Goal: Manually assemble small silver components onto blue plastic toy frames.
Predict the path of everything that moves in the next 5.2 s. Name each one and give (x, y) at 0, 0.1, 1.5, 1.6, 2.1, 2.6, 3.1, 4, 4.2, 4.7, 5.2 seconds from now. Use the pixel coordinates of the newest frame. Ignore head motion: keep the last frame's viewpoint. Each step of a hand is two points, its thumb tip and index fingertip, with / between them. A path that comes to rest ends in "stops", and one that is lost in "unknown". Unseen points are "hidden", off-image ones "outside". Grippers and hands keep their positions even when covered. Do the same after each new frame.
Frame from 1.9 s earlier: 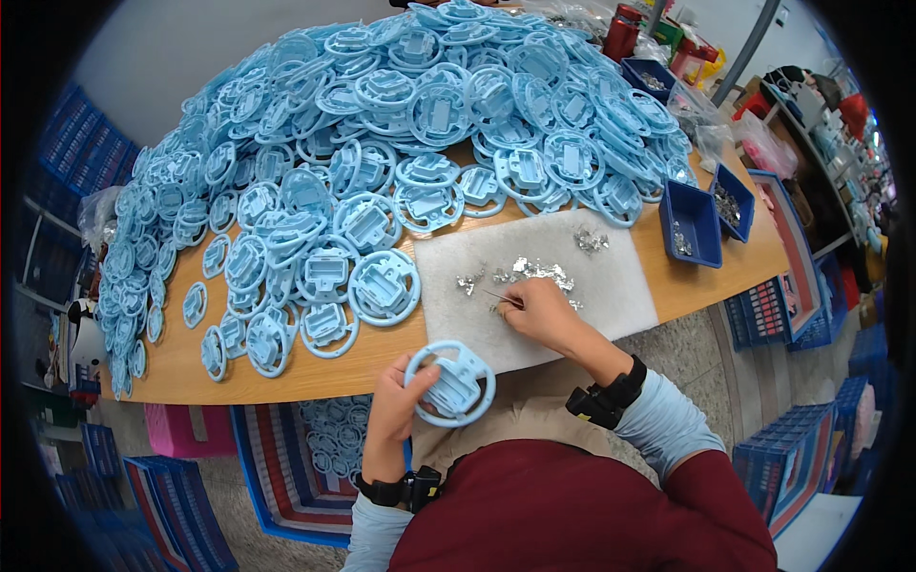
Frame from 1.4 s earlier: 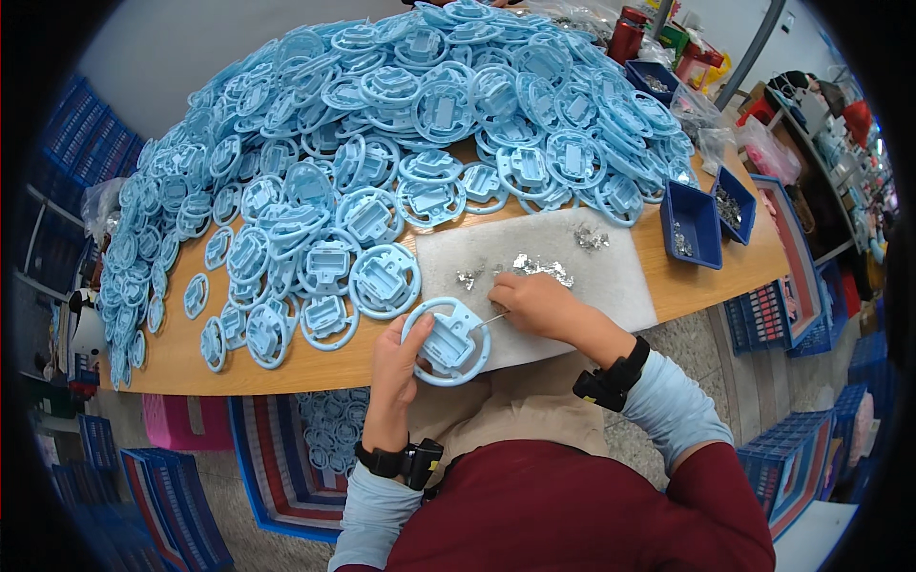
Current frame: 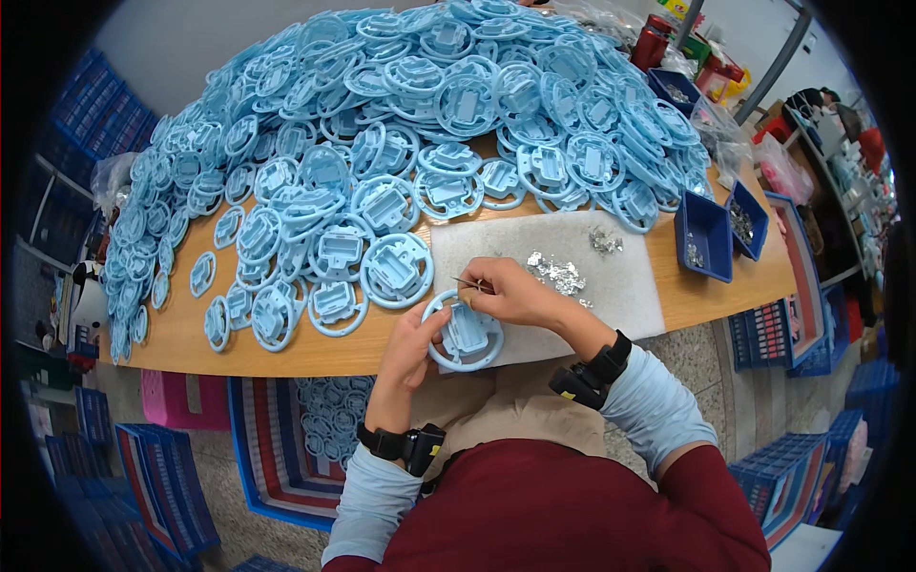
thin metal pick tool: (471, 283) (471, 282) (470, 331) (483, 314) hidden hidden hidden (516, 290) (509, 286) (557, 272) (566, 243)
left hand: (445, 310)/(453, 307) (446, 308)/(453, 305) (458, 301)/(461, 303) (457, 302)/(461, 302) (460, 319)/(454, 303) (455, 319)/(453, 307) (447, 316)/(447, 306) (456, 321)/(453, 321) (453, 327)/(452, 322) (440, 326)/(437, 313) (440, 321)/(438, 308)
right hand: (465, 296)/(468, 293) (464, 296)/(467, 294) (480, 319)/(470, 304) (481, 316)/(472, 300) (477, 306)/(469, 275) (489, 335)/(464, 308) (481, 339)/(458, 308) (536, 301)/(536, 293) (534, 288)/(539, 286) (555, 279)/(550, 272) (574, 257)/(570, 253)

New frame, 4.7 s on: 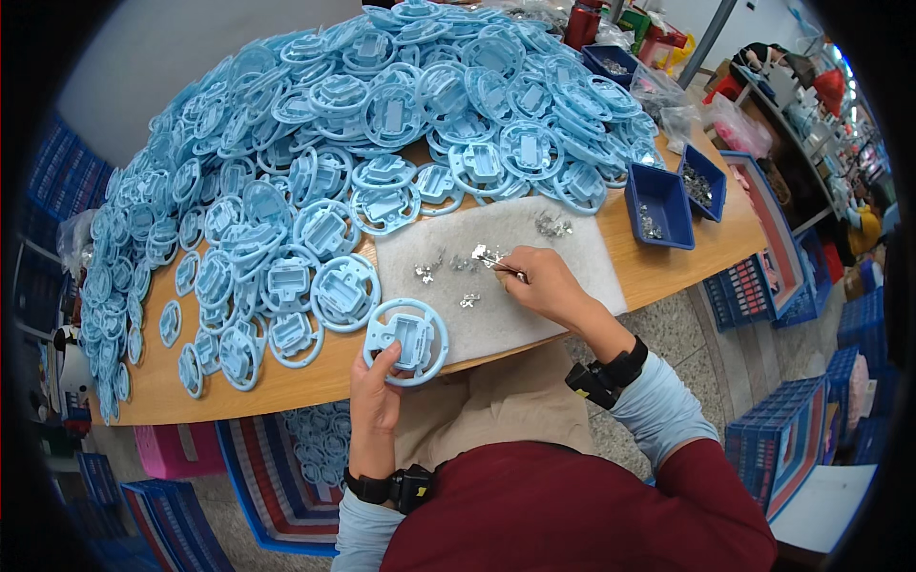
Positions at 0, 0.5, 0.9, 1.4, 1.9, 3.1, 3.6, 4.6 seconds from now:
round light blue plastic toy frame: (406, 342) (406, 341) (412, 338) (424, 325) (418, 325) (419, 338) (413, 339) (418, 346)
thin metal pick tool: (505, 269) (512, 238) (498, 260) (526, 255) (482, 292) (408, 332) hidden hidden
left hand: (393, 343)/(389, 330) (393, 338)/(391, 325) (398, 337)/(395, 321) (418, 323)/(413, 307) (408, 321)/(409, 306) (403, 329)/(406, 316) (395, 334)/(399, 321) (395, 341)/(398, 325)
right hand: (504, 277)/(499, 270) (522, 251)/(517, 248) (507, 274)/(513, 269) (523, 261)/(524, 255) (483, 299)/(484, 291) (427, 328)/(410, 314) (448, 341)/(416, 321) (446, 326)/(431, 295)

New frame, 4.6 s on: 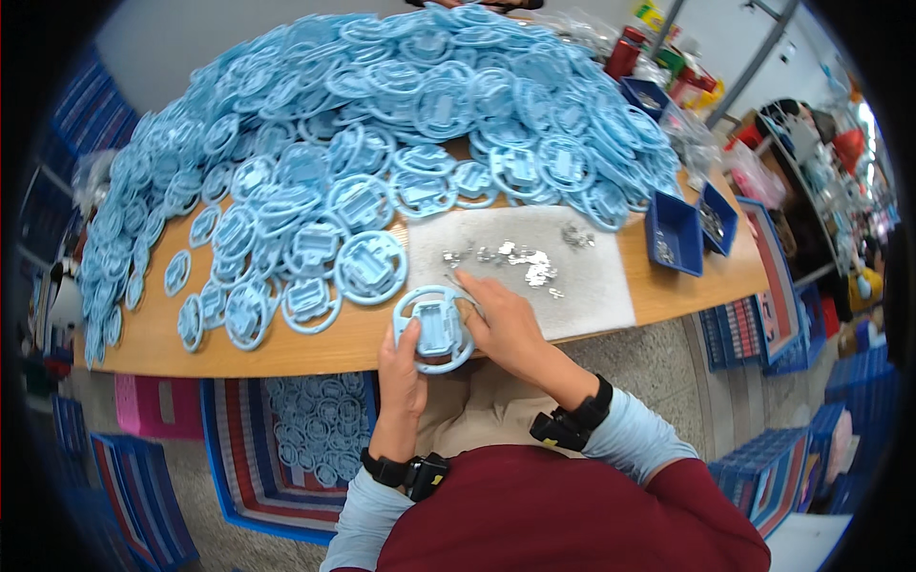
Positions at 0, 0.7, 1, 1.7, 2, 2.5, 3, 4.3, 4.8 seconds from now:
round light blue plastic toy frame: (437, 329) (456, 351) (449, 346) (463, 353) (488, 345) (474, 351) (468, 348) (462, 353) (462, 354)
thin metal pick tool: hidden hidden hidden (597, 237) (541, 282) (499, 294) (478, 320) (479, 342) (482, 348)
left hand: (416, 319)/(419, 306) (445, 330)/(449, 324) (435, 327)/(438, 321) (452, 324)/(445, 307) (486, 320)/(487, 314) (466, 322)/(470, 315) (455, 315)/(454, 302) (453, 324)/(451, 308) (452, 324)/(451, 308)
right hand: (467, 313)/(458, 280) (506, 317)/(494, 301) (598, 246)/(592, 233) (600, 241)/(601, 239) (537, 286)/(536, 273) (490, 324)/(486, 313) (488, 333)/(480, 321) (479, 346)/(479, 331) (480, 345)/(475, 329)

